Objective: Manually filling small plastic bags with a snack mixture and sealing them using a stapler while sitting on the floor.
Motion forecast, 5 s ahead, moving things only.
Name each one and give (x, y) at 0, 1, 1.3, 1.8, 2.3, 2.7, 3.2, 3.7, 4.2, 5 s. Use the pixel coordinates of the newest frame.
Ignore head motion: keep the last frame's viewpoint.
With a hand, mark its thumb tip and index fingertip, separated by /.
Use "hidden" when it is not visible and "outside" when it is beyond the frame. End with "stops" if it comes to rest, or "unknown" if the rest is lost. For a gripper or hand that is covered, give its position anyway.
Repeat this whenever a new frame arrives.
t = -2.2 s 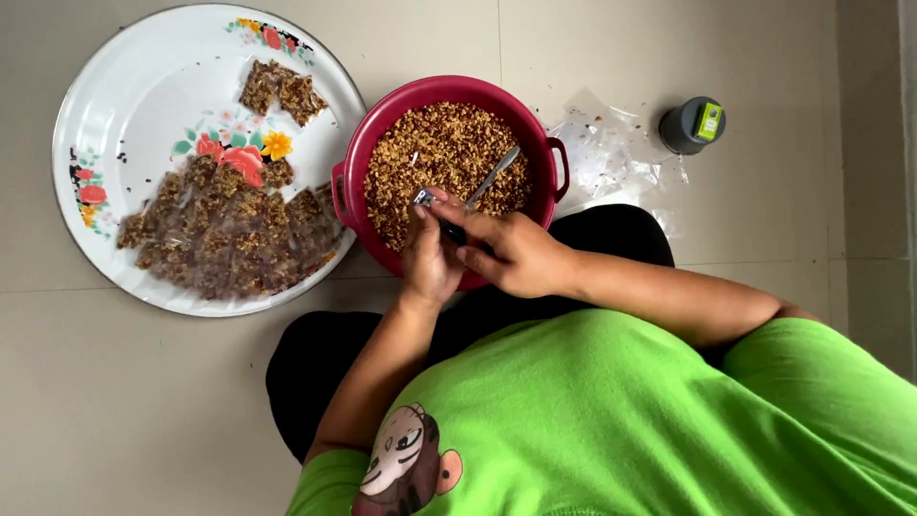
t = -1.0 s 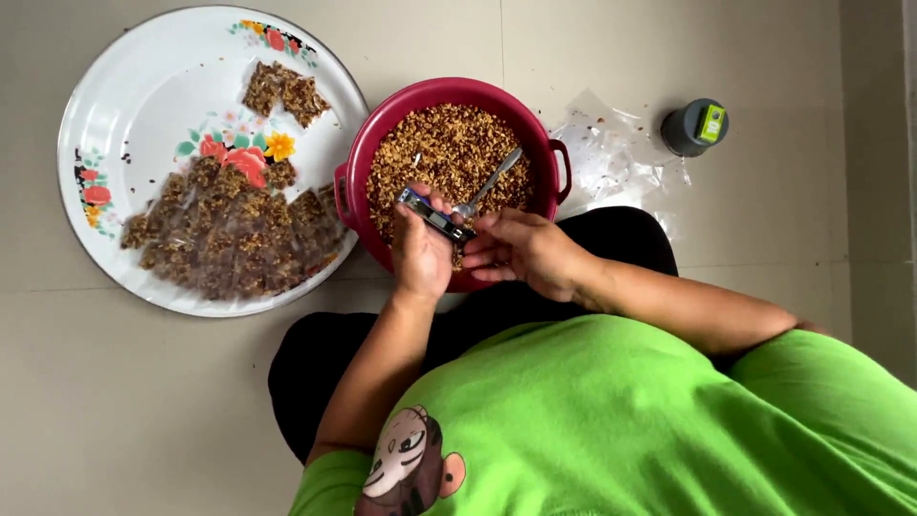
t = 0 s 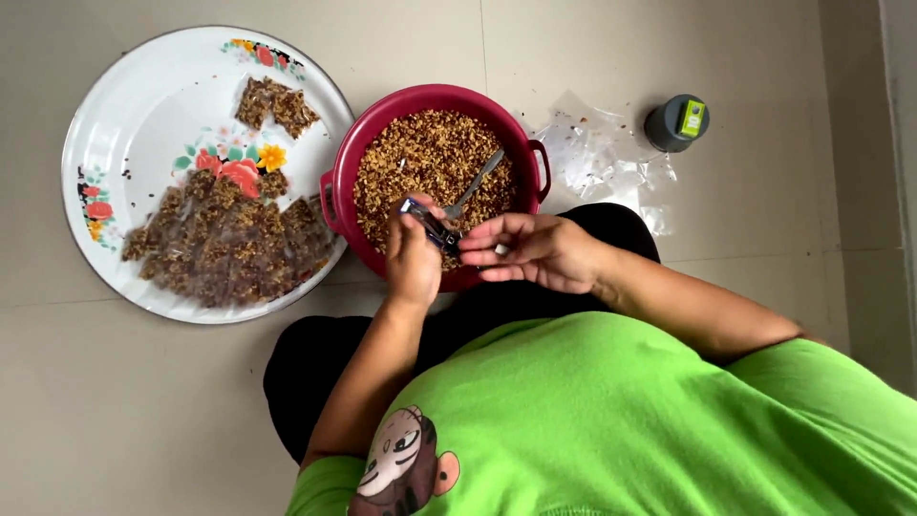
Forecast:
blue stapler: (433, 228) (464, 255) (464, 253) (461, 254) (460, 254) (461, 255) (460, 255) (463, 256) (453, 248) (458, 248)
left hand: (401, 214)/(424, 202) (390, 211)/(418, 194) (393, 211)/(421, 194) (392, 213)/(420, 199) (393, 211)/(422, 199) (394, 212)/(422, 198) (393, 212)/(422, 198) (394, 211)/(424, 198) (380, 211)/(407, 198) (394, 213)/(425, 203)
right hand: (506, 259)/(469, 234) (429, 231)/(430, 229) (436, 255)/(439, 246) (443, 247)/(435, 240) (439, 245)/(442, 239) (442, 253)/(440, 246) (439, 244)/(441, 242) (440, 241)/(437, 240) (476, 301)/(455, 267) (476, 284)/(464, 256)

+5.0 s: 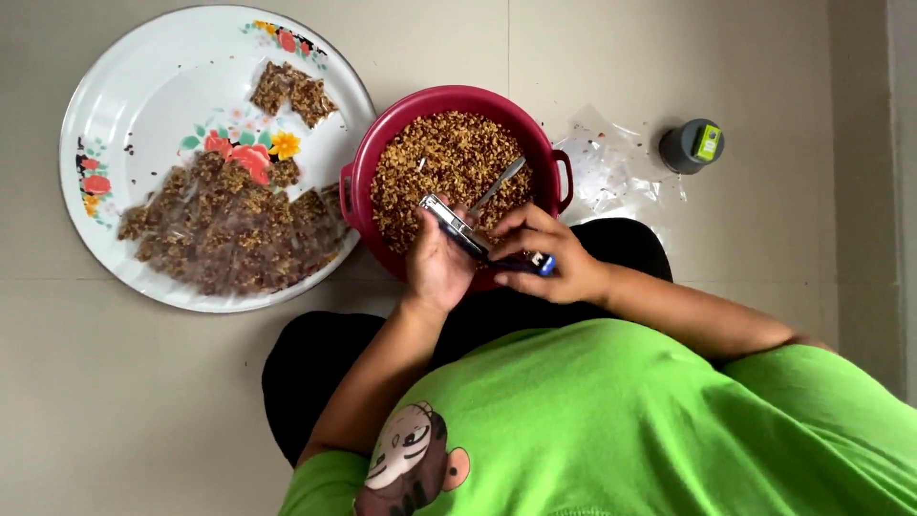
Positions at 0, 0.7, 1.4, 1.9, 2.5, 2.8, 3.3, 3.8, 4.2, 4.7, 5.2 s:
blue stapler: (480, 247) (478, 216) (583, 190) (599, 181) (546, 187) (502, 189) (527, 186) (514, 182) (498, 192) stops
small clear bag of snack mix: hidden hidden (454, 243) (456, 240) (466, 242) (474, 247) stops
left hand: (416, 206)/(447, 200) (437, 207)/(459, 192) (447, 219)/(445, 212) (461, 229)/(452, 214) (457, 228)/(463, 220) (469, 238)/(474, 227) (480, 231)/(483, 224) (482, 234)/(482, 230) (483, 232)/(480, 227) (496, 243)/(476, 214) (493, 240)/(481, 229)
right hand: (498, 284)/(488, 255) (483, 231)/(485, 206) (585, 219)/(590, 169) (607, 153)/(576, 163) (530, 211)/(523, 179) (481, 234)/(479, 220) (528, 182)/(525, 146) (503, 193)/(495, 181) (486, 211)/(487, 192) (486, 216)/(489, 192) (484, 218)/(489, 201)

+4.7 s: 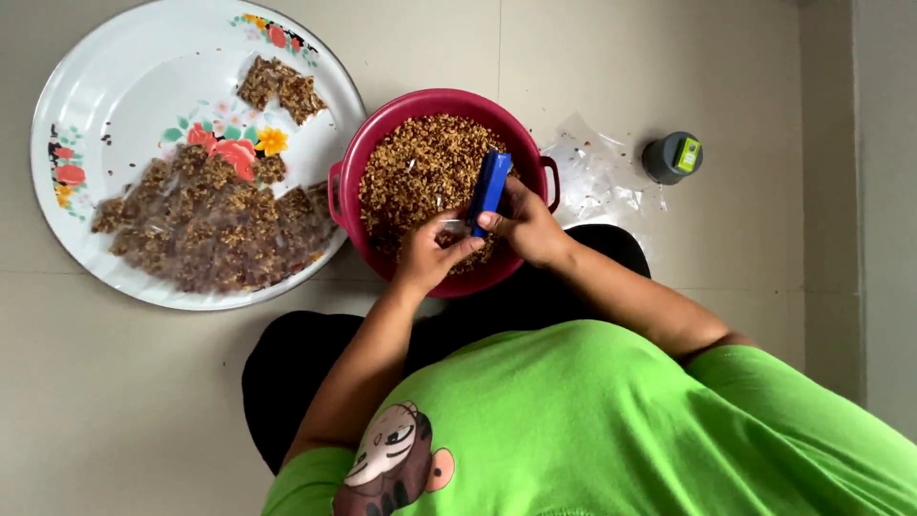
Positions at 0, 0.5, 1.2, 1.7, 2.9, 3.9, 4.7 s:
blue stapler: (489, 193) (485, 193) (468, 174) (460, 167) (485, 143) (448, 198) (448, 198)
small clear bag of snack mix: (463, 242) (463, 243) (448, 233) (442, 228) (450, 205) (438, 198) (451, 203)
left hand: (485, 241)/(466, 212) (483, 239)/(471, 227) (464, 222)/(455, 217) (458, 216)/(450, 208) (461, 224)/(459, 197) (462, 209)/(448, 173) (458, 212)/(458, 210)
right hand: (476, 214)/(479, 190) (473, 216)/(478, 200) (457, 201)/(464, 183) (450, 195)/(457, 175) (473, 166)/(476, 150) (453, 219)/(456, 196) (445, 203)/(454, 209)

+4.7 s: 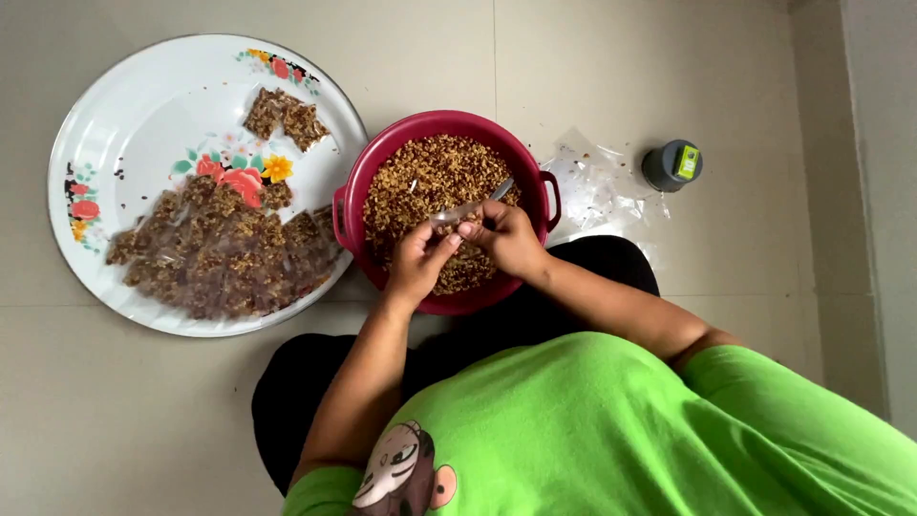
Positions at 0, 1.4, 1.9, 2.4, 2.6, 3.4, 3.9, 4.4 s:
small clear bag of snack mix: (454, 224) (458, 204) (457, 192) (458, 193) (450, 206) (451, 232) (456, 228) (454, 221)
left hand: (462, 233)/(461, 230) (610, 109)/(517, 159) unknown
right hand: (449, 224)/(458, 229) (463, 209)/(469, 217) (462, 197)/(468, 206) (462, 219)/(470, 213) (458, 231)/(464, 215) (456, 230)/(455, 233) (470, 221)/(468, 236) (465, 234)/(464, 242)

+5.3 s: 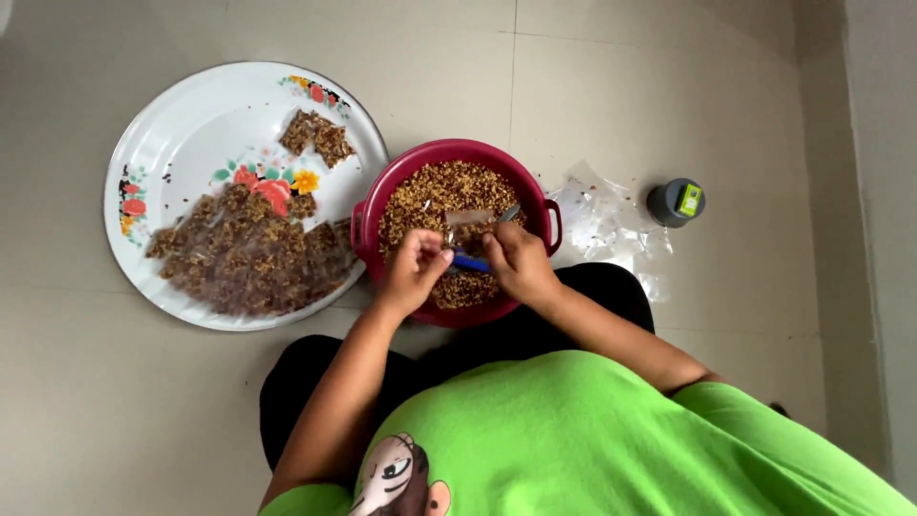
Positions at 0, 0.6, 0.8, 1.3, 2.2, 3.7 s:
small clear bag of snack mix: (470, 231) (454, 231) (457, 238) (468, 242) (320, 158) hidden
left hand: (450, 254)/(438, 240) (466, 243)/(459, 237) (475, 246)/(466, 252) (468, 243)/(462, 254) (313, 167)/(312, 167) (312, 201)/(311, 203)
right hand: (488, 236)/(487, 242) (462, 247)/(467, 238) (464, 250)/(475, 251) (479, 233)/(480, 246) (559, 261)/(558, 257) (551, 247)/(551, 245)

